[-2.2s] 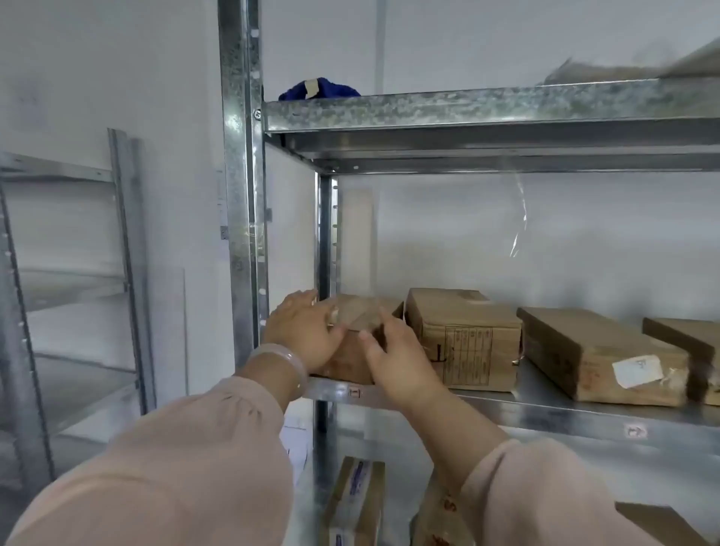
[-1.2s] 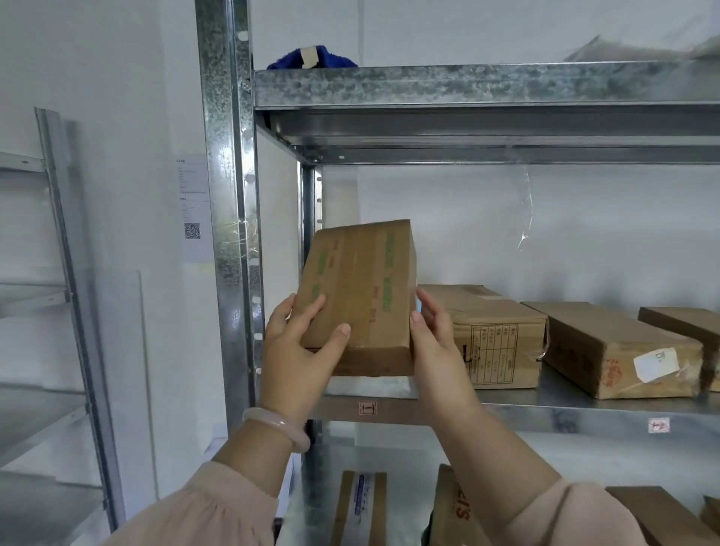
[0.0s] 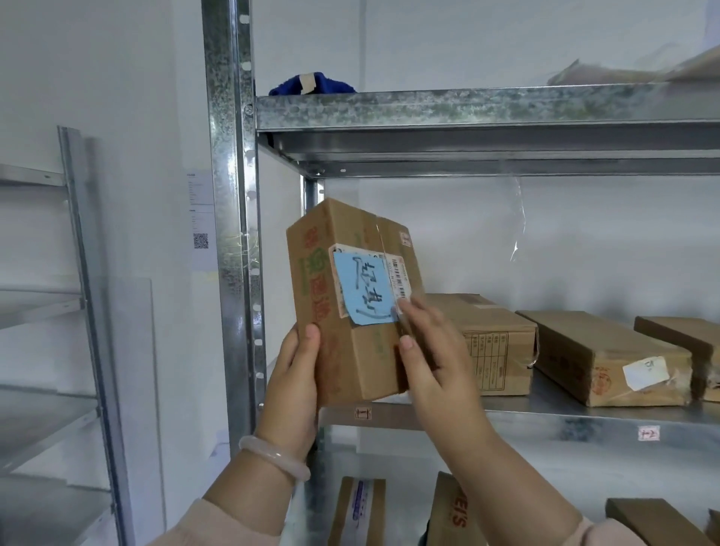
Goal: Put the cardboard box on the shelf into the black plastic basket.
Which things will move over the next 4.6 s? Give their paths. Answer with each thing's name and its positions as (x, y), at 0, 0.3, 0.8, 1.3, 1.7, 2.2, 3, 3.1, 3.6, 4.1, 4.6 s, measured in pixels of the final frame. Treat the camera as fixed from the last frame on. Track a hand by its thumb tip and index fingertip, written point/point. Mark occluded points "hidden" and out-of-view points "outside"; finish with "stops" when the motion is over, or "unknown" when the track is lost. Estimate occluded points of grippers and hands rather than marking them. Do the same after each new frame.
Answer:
cardboard box with red and green print and blue note: (356, 302) (368, 318) (377, 369) (300, 513) outside outside outside outside outside outside outside
left hand: (312, 325)/(327, 308) (318, 340)/(312, 307) (357, 433)/(299, 361) outside outside outside outside outside outside outside outside
right hand: (404, 336)/(400, 295) (399, 355)/(412, 306) (403, 428)/(418, 364) outside outside outside outside/(209, 542) outside outside outside outside

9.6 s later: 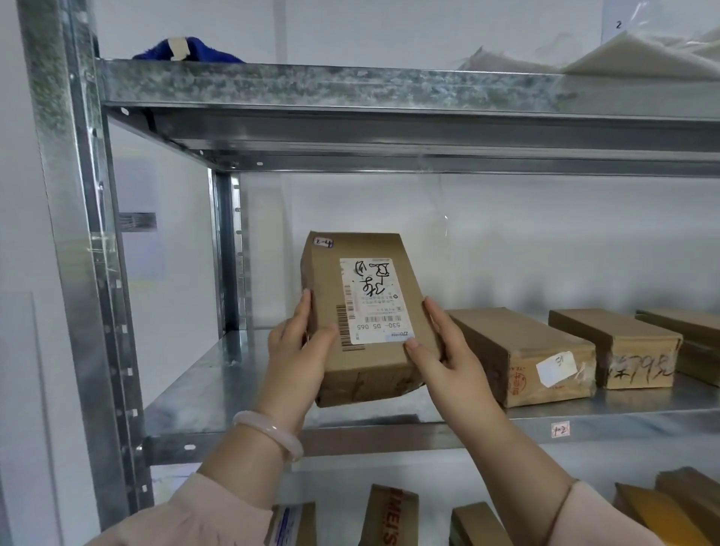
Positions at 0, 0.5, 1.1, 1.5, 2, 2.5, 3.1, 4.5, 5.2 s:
large cardboard box marked T with white label: (364, 317) (354, 353) (349, 357) stops
long cardboard box with blue note and white end sticker: (526, 356) (526, 356) (526, 356) (526, 356) (533, 343) (543, 301) (568, 302) (627, 350) outside
left hand: (336, 319)/(311, 284) (341, 321)/(319, 299) (421, 297)/(412, 251) (519, 321)/(493, 307) (542, 354)/(517, 323) (550, 338)/(534, 290) (649, 345)/(528, 290) (626, 392)/(599, 335) outside
right hand: (409, 341)/(424, 298) (379, 328)/(385, 307) (458, 301)/(461, 271) (565, 316)/(559, 289) (577, 333)/(574, 308) (611, 322)/(606, 293) (612, 343)/(609, 303) (649, 411)/(677, 339) outside

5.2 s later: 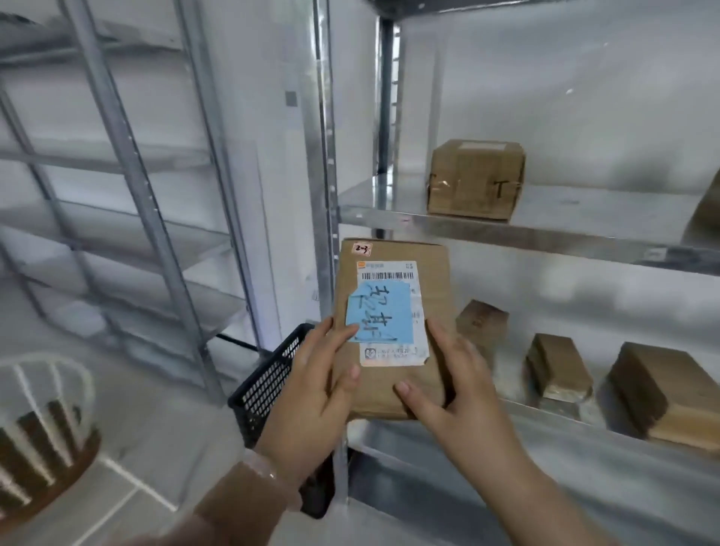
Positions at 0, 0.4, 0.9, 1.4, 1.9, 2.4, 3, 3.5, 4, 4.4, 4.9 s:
long cardboard box with blue note and white end sticker: (393, 329) (241, 380) (221, 325) (235, 323) (281, 347) (312, 375) (292, 341) hidden hidden hidden hidden
left hand: (359, 366)/(361, 327) (218, 418)/(210, 375) (203, 346)/(198, 320) (219, 336)/(222, 319) (269, 353)/(273, 340) (299, 386)/(303, 372) (281, 348)/(288, 337) (242, 305)/(257, 287) (274, 294)/(299, 267) (439, 330)/(473, 280) (673, 270)/(694, 215)
right hand: (398, 385)/(427, 317) (246, 419)/(268, 358) (225, 343)/(242, 305) (238, 336)/(259, 314) (283, 350)/(301, 337) (300, 375)/(314, 360) (279, 354)/(296, 340) (238, 315)/(264, 295) (274, 310)/(304, 274) (445, 376)/(513, 310) (699, 333)/outside

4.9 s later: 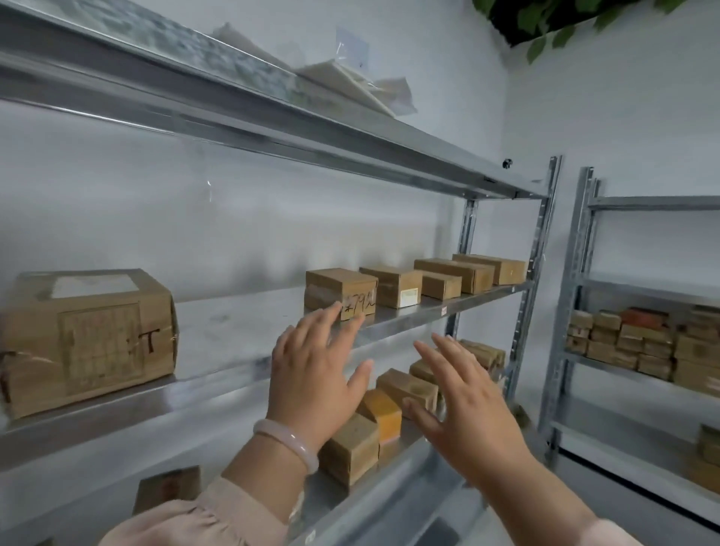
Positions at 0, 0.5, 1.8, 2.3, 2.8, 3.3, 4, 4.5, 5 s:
small cardboard box with handwritten 79: (341, 293) (341, 293) (346, 263) (356, 266) (333, 272) (321, 294) (334, 291) stops
small cardboard box marked 3644 with blue note: (393, 286) (393, 286) (393, 286) (393, 286) (393, 286) (393, 286) (393, 286) (391, 277) (400, 254)
left hand: (367, 360)/(358, 316) (359, 282)/(348, 261) (377, 264)/(341, 247) (385, 276)/(348, 252) (329, 266)/(321, 265) (320, 277)/(305, 274) (404, 269)/(391, 256) (397, 267)/(383, 256) (423, 257)/(392, 237)
right hand: (403, 402)/(415, 338) (388, 284)/(394, 265) (402, 269)/(395, 255) (395, 284)/(387, 265) (357, 288)/(361, 262) (339, 289)/(332, 268) (417, 262)/(417, 246) (408, 263)/(401, 269) (411, 272)/(419, 250)

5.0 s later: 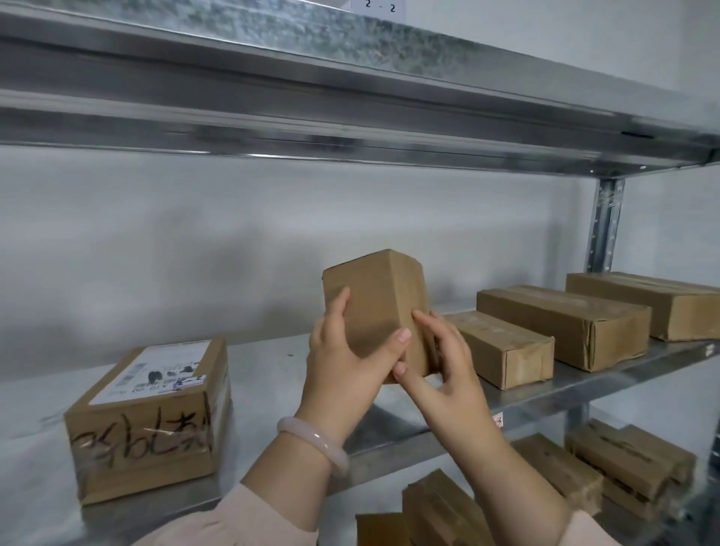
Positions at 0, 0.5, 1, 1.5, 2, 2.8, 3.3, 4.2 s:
small cardboard box marked 3644 with blue note: (378, 314) (432, 312) (468, 331) (390, 459) hidden hidden hidden outside
left hand: (408, 333)/(350, 280) (386, 322)/(390, 309) (463, 357)/(417, 310) outside/(330, 453) unknown
right hand: (391, 360)/(412, 309) (465, 326)/(460, 296) (470, 367)/(486, 315) (401, 524)/(425, 418) unknown

